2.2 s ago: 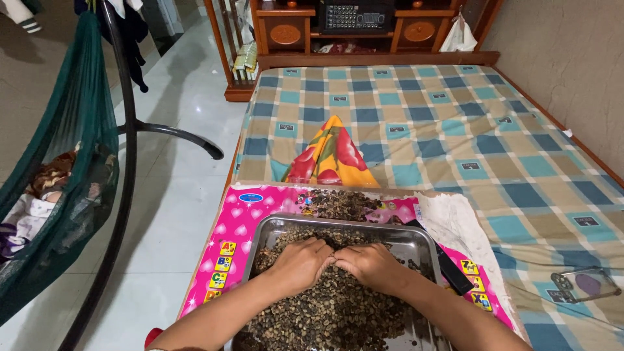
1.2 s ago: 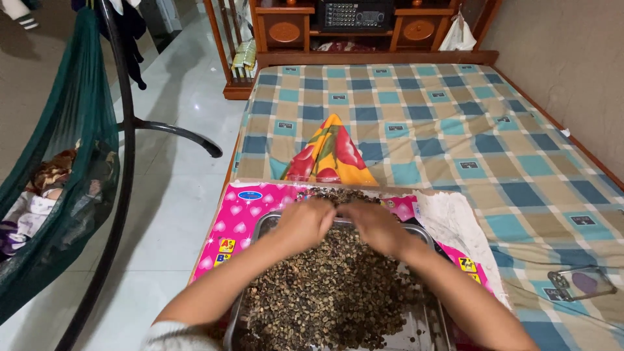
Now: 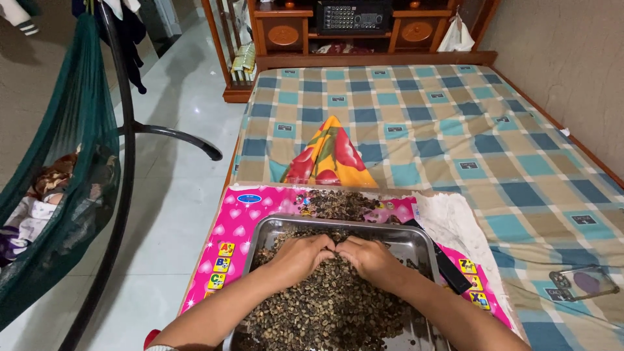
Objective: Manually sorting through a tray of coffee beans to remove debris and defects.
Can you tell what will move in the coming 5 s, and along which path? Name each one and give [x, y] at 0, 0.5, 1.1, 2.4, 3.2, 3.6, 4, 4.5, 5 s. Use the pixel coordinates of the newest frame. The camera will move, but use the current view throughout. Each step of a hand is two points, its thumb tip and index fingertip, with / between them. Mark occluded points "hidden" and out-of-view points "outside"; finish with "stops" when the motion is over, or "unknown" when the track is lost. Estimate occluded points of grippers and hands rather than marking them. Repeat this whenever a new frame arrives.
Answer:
left hand: [333, 250]/[328, 247] [335, 241]/[331, 235] [333, 261]/[332, 250] [333, 254]/[332, 254] [327, 208]/[330, 199] [333, 287]/[335, 263] [333, 264]/[331, 262] [336, 262]/[334, 261] [338, 256]/[334, 260]
right hand: [344, 257]/[336, 252] [350, 243]/[339, 238] [346, 257]/[349, 244] [349, 254]/[341, 244] [354, 215]/[343, 195] [345, 277]/[344, 261] [345, 262]/[350, 261] [347, 259]/[347, 257] [348, 256]/[346, 256]

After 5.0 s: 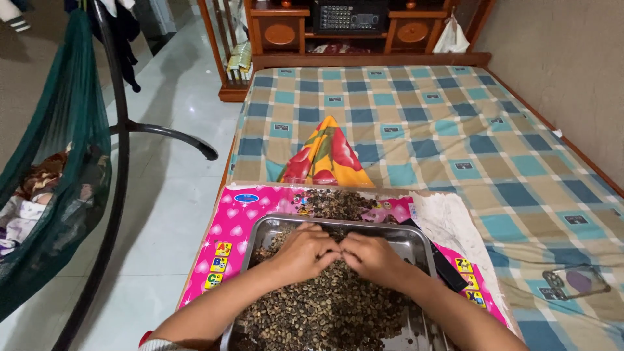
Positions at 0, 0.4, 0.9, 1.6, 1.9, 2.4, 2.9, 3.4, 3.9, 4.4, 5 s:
left hand: [336, 255]/[333, 259] [337, 200]/[340, 197] [325, 272]/[326, 255] [328, 252]/[327, 253] [313, 248]/[330, 243] [332, 204]/[338, 194] [330, 278]/[324, 259] [325, 259]/[323, 265] [326, 251]/[324, 254] [326, 235]/[325, 229] [332, 266]/[330, 259]
right hand: [346, 255]/[345, 255] [351, 208]/[344, 194] [342, 278]/[340, 262] [341, 259]/[334, 254] [348, 257]/[331, 247] [349, 209]/[338, 202] [342, 274]/[344, 259] [342, 262]/[344, 258] [345, 250]/[345, 251] [346, 236]/[337, 227] [340, 260]/[337, 258]

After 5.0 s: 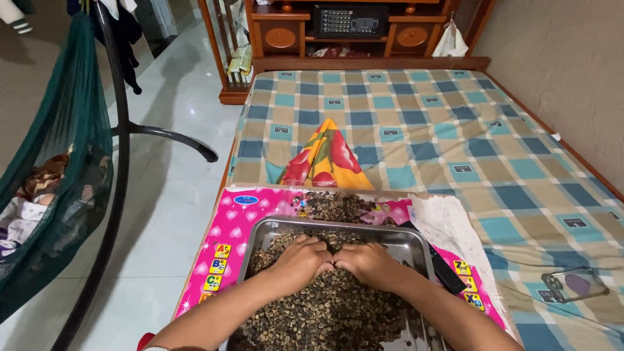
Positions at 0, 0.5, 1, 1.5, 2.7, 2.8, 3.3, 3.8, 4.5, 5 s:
left hand: [332, 270]/[330, 262] [339, 266]/[324, 267] [336, 269]/[329, 264] [336, 229]/[325, 232] [325, 260]/[325, 260] [327, 259]/[326, 258] [326, 241]/[327, 244] [325, 255]/[325, 249] [327, 268]/[325, 264] [318, 266]/[328, 267]
right hand: [340, 264]/[337, 262] [342, 261]/[337, 256] [347, 261]/[338, 257] [355, 227]/[341, 226] [340, 268]/[339, 268] [339, 266]/[336, 264] [351, 236]/[338, 241] [344, 260]/[347, 254] [343, 273]/[339, 270] [350, 268]/[339, 267]

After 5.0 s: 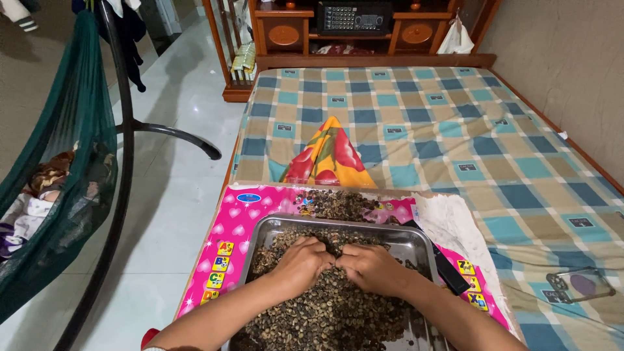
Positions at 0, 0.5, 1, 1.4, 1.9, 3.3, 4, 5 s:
left hand: [318, 264]/[329, 265] [324, 238]/[324, 240] [326, 231]/[327, 227] [315, 282]/[326, 280] [334, 274]/[329, 273] [332, 271]/[328, 269] [331, 238]/[330, 236] [328, 258]/[333, 259]
right hand: [351, 267]/[340, 265] [345, 249]/[336, 251] [346, 232]/[340, 221] [343, 294]/[345, 278] [343, 271]/[341, 266] [340, 272]/[339, 267] [351, 225]/[347, 215] [339, 264]/[337, 253]

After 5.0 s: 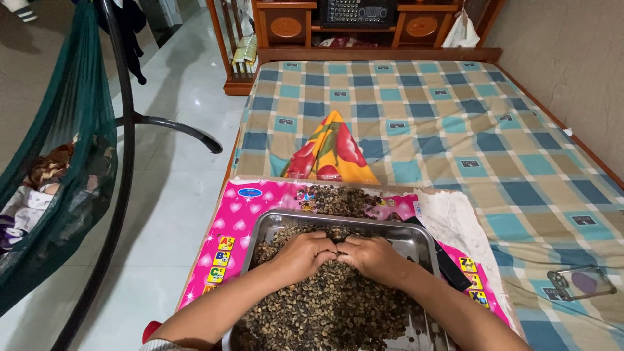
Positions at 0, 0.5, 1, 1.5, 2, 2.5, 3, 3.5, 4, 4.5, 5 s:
left hand: [330, 254]/[335, 255] [332, 222]/[333, 229] [328, 243]/[329, 235] [313, 273]/[334, 278] [333, 277]/[339, 277] [334, 276]/[339, 277] [337, 204]/[338, 209] [313, 301]/[319, 264] [306, 273]/[327, 269] [306, 274]/[333, 257] [303, 271]/[341, 259]
right hand: [341, 260]/[340, 249] [345, 244]/[346, 243] [356, 231]/[357, 219] [365, 273]/[359, 271] [379, 269]/[358, 254] [385, 271]/[359, 253] [364, 202]/[343, 193] [367, 278]/[362, 256] [363, 274]/[356, 265] [377, 274]/[356, 261] [377, 270]/[354, 258]

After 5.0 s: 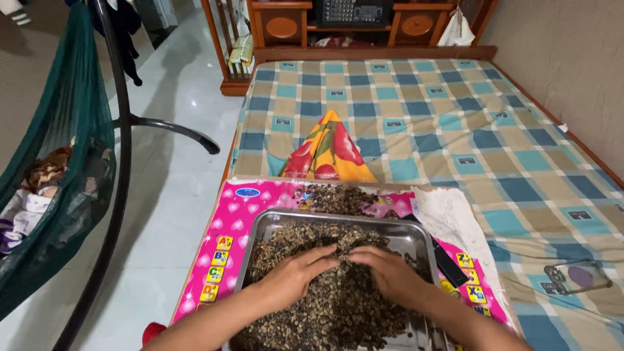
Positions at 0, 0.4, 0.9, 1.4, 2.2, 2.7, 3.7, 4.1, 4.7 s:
left hand: [301, 273]/[338, 260] [327, 198]/[339, 193] [332, 287]/[335, 256] [323, 262]/[333, 264] [311, 248]/[341, 248] [330, 221]/[334, 219] [323, 266]/[325, 272] [322, 228]/[320, 231] [322, 296]/[327, 265]
right hand: [375, 271]/[352, 259] [357, 197]/[342, 187] [350, 259]/[345, 244] [351, 260]/[341, 258] [348, 248]/[341, 248] [349, 213]/[345, 205] [342, 271]/[340, 266] [344, 217]/[338, 213] [343, 270]/[339, 249]

